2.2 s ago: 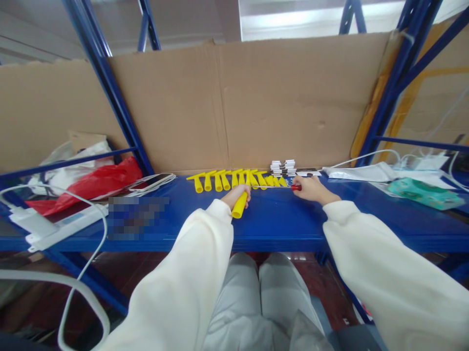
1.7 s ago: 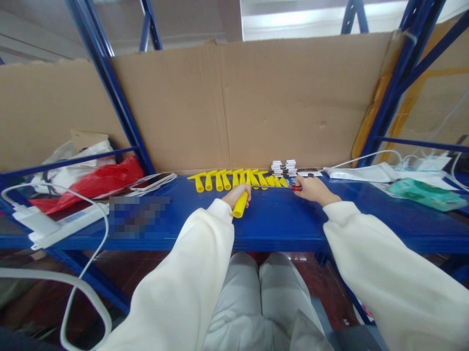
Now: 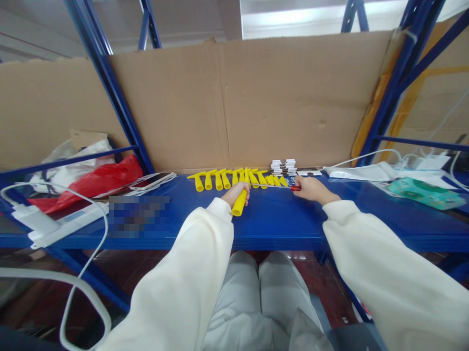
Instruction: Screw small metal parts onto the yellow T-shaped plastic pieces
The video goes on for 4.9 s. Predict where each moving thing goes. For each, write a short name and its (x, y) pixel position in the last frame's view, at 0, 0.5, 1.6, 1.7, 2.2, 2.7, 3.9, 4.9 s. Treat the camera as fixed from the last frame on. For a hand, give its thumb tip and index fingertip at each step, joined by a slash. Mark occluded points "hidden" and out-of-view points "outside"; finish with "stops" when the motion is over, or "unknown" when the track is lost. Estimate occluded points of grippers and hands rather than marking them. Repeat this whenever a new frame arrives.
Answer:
red-handled screwdriver: (294, 188) (295, 189) (294, 189) (295, 190) (295, 190) (295, 190) (291, 198) (291, 198)
right hand: (296, 190)/(295, 188) (297, 190)/(296, 190) (295, 192)/(296, 191) (296, 193)/(297, 192) (296, 192)/(295, 191) (297, 192)/(296, 190) (287, 192)/(281, 191) (257, 181)/(255, 184)

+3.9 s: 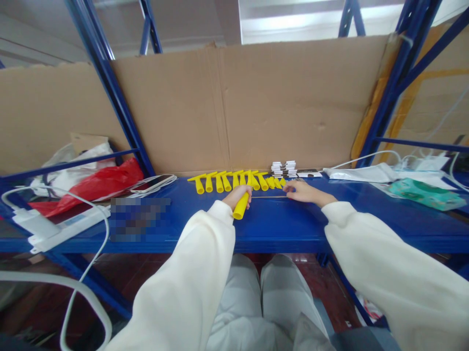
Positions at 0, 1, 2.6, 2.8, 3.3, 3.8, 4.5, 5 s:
yellow T-shaped plastic piece: (243, 200) (244, 199) (278, 183) (259, 182) (242, 189) (239, 196) stops
left hand: (250, 194)/(250, 193) (251, 193)/(251, 191) (284, 179)/(288, 176) (269, 176)/(269, 169) (250, 182)/(245, 170) (248, 189)/(242, 175) stops
right hand: (287, 194)/(282, 193) (258, 183)/(256, 186) (299, 184)/(293, 184) (295, 187)/(288, 186) (302, 182)/(294, 183) (305, 187)/(299, 191) (293, 190)/(298, 194) (294, 201)/(296, 198)

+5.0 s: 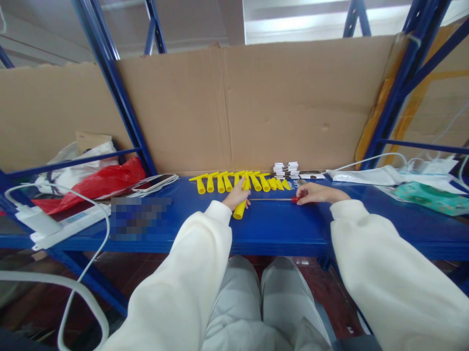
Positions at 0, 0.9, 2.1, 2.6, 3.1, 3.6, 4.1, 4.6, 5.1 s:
red-handled screwdriver: (294, 200) (294, 187) stops
right hand: (297, 203)/(298, 200) (291, 191)/(295, 191) (296, 189)/(296, 189) (296, 189)/(297, 188) (297, 188)/(297, 186) (297, 190)/(296, 188) stops

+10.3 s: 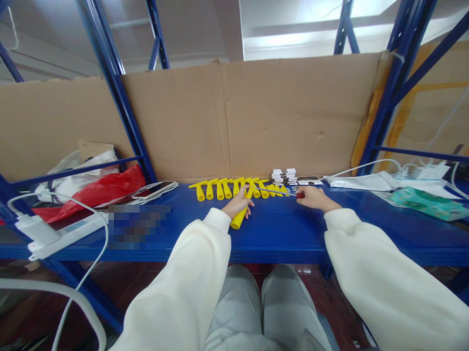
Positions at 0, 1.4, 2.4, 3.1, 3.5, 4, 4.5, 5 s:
red-handled screwdriver: (297, 195) (280, 199) stops
small metal screw: hidden hidden (272, 213) (272, 213) (274, 214) (275, 213) (279, 204) (291, 191)
left hand: (251, 202)/(249, 184) (257, 201)/(259, 183) (255, 204)/(256, 185) (254, 204)/(256, 186) (254, 204)/(254, 184) stops
right hand: (299, 199)/(297, 199) (261, 188)/(259, 190) (273, 192)/(271, 195) (271, 216)/(272, 214) (271, 215)/(274, 215) (274, 214)/(276, 215) (279, 206)/(280, 208) (291, 192)/(294, 193)

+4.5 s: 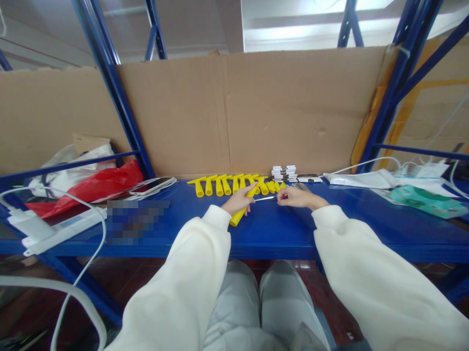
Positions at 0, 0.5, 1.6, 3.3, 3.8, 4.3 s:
yellow T-shaped plastic piece: (244, 205) (244, 205) (247, 204) (275, 185) (260, 177) (259, 184)
small metal screw: (278, 201) (291, 187) hidden hidden hidden hidden
left hand: (254, 201)/(255, 182) (252, 201)/(252, 183) (259, 198)/(256, 178) (283, 180)/(283, 166) (257, 189)/(266, 174) (255, 194)/(266, 185)
right hand: (279, 203)/(279, 205) (291, 189)/(294, 190) (297, 188)/(296, 190) (295, 181)/(294, 181) (291, 190)/(291, 192) unknown

